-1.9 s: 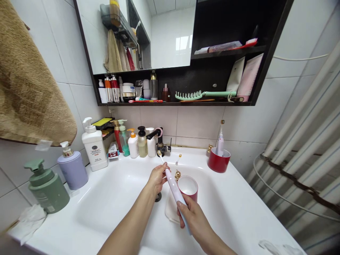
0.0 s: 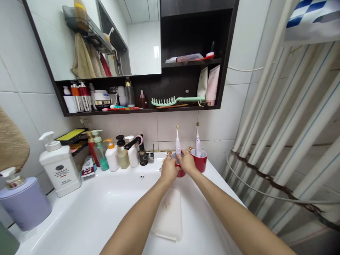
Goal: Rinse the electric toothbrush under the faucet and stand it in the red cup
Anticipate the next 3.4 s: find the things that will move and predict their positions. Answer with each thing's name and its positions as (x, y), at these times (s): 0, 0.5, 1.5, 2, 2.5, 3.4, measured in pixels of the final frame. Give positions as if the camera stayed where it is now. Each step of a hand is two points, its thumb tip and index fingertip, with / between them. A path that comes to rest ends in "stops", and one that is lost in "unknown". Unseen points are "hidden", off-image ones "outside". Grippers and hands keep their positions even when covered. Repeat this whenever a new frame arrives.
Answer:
pink electric toothbrush with cartoon print: (198, 146) (198, 146) (198, 146) (198, 146) (191, 174) (158, 198)
red cup with gold ornament: (180, 169) (181, 160) (178, 160) stops
red cup with gold ornament: (199, 161) (199, 161) (199, 161) (197, 162) (190, 189) (168, 203)
white toothbrush head: (198, 129) (198, 129) (198, 129) (198, 129) (189, 145) (135, 161)
left hand: (179, 169)/(179, 166) (179, 162)/(179, 156) (144, 158)/(157, 183) (158, 191)/(162, 211) (175, 177)/(173, 173) (148, 179)/(148, 177)
right hand: (178, 154)/(177, 152) (185, 157)/(185, 149) (188, 157)/(184, 178) (197, 157)/(199, 157) (189, 193)/(191, 192) (169, 204)/(166, 193)

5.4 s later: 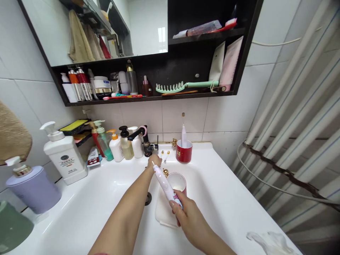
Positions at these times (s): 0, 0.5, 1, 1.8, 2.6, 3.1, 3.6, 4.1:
pink electric toothbrush with cartoon print: (167, 188) (175, 183) (178, 183) (159, 209) (161, 207) (162, 205) (162, 207) (175, 163)
white toothbrush head: (167, 156) (167, 156) (159, 158) (140, 163) (144, 162) (144, 162) (146, 161) (179, 127)
left hand: (162, 159)/(160, 160) (166, 161)/(167, 160) unknown
right hand: (171, 200)/(168, 201) (177, 192)/(172, 192) (177, 192)/(174, 193) (163, 208)/(165, 218) (164, 207)/(165, 215) (164, 207)/(163, 212) (164, 207)/(165, 218) (172, 168)/(170, 168)

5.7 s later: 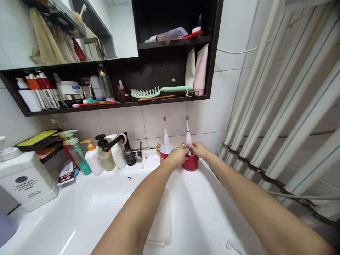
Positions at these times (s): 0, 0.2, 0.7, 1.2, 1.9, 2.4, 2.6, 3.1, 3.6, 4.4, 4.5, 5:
pink and blue electric toothbrush: (167, 142) (167, 142) (162, 160) (157, 185) (147, 222) (145, 222) (145, 222) (144, 222) (144, 227) (144, 228) stops
red cup with gold ornament: (165, 154) (164, 153) (167, 180) (162, 212) (160, 200) stops
white toothbrush head: (165, 123) (165, 123) (157, 136) (153, 153) (117, 178) (117, 182) (117, 182) (116, 183) stops
right hand: (186, 145)/(184, 145) (186, 145)/(185, 144) (167, 163)/(169, 156) (151, 185)/(151, 182) (135, 228)/(134, 225) (134, 228)/(133, 229) (135, 226)/(133, 228) (134, 227)/(133, 228) (133, 226)/(132, 230) (134, 229)/(134, 232) stops

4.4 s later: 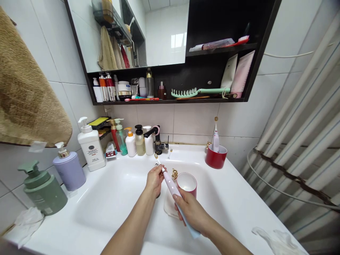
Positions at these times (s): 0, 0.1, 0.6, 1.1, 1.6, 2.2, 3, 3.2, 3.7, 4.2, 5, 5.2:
pink and blue electric toothbrush: (178, 200) (178, 200) (177, 200) (177, 201) (182, 197) (180, 189) (178, 203) (178, 201) stops
white toothbrush head: (158, 161) (158, 161) (157, 162) (157, 162) (169, 156) (176, 151) (174, 154) stops
white toothbrush head: (170, 153) (170, 153) (170, 153) (170, 153) (170, 153) (165, 156) (156, 160) (157, 161) (158, 159) (159, 157) stops
left hand: (162, 165)/(163, 166) (162, 166)/(163, 167) (161, 166)/(162, 167) (161, 165)/(162, 167) (172, 162)/(171, 164) (175, 155)/(175, 155) (159, 163)/(159, 164) (160, 164)/(159, 166) (162, 164)/(160, 167) (164, 164)/(165, 167) stops
right hand: (174, 194)/(172, 198) (174, 195)/(172, 198) (174, 195)/(171, 198) (174, 195)/(172, 200) (178, 188)/(177, 196) (179, 187)/(177, 193) (174, 197)/(172, 202) (173, 196)/(172, 201) (173, 194)/(172, 202) (174, 193)/(171, 197) stops

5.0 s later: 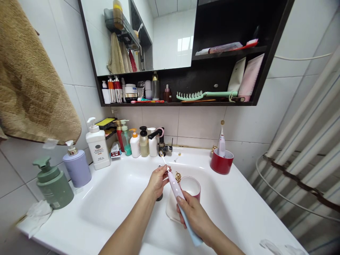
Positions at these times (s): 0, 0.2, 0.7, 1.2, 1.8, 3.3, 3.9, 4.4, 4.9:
pink and blue electric toothbrush: (182, 203) (182, 203) (182, 203) (182, 203) (185, 200) (200, 144) stops
red cup with gold ornament: (191, 190) (191, 190) (191, 190) (191, 190) (191, 190) (202, 159) (199, 157) stops
white toothbrush head: (163, 159) (164, 159) (165, 158) (166, 157) (170, 154) (199, 126) stops
left hand: (168, 166)/(169, 169) (169, 166)/(170, 170) (171, 167)/(172, 170) (172, 166)/(173, 170) (172, 167)/(176, 171) (200, 156)/(202, 155) (208, 143)/(187, 123) (177, 143)/(191, 167) (189, 176)/(190, 190)
right hand: (177, 196)/(174, 198) (178, 195)/(174, 198) (178, 195)/(175, 197) (179, 193)/(177, 200) (183, 186)/(181, 192) (206, 155)/(205, 148) (212, 146)/(228, 123) (225, 147)/(217, 169) (216, 153)/(217, 158)

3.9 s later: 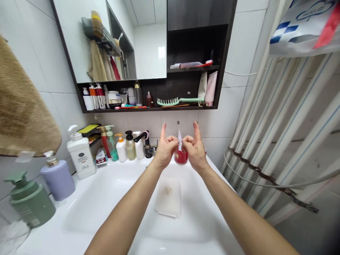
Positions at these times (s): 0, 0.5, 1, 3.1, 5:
pink electric toothbrush with cartoon print: (197, 142) (197, 142) (197, 142) (160, 176) (164, 189)
red cup with gold ornament: (198, 156) (198, 156) (195, 156) (178, 186) (179, 183)
white toothbrush head: (196, 127) (196, 127) (196, 127) (141, 149) (160, 163)
left hand: (180, 141)/(165, 126) (157, 143)/(169, 162) (171, 171)/(172, 182) (158, 167)/(156, 168) (159, 170)/(158, 171)
right hand: (184, 143)/(194, 125) (192, 143)/(188, 160) (191, 149)/(192, 153) (183, 182)/(179, 178) (163, 193)/(162, 199)

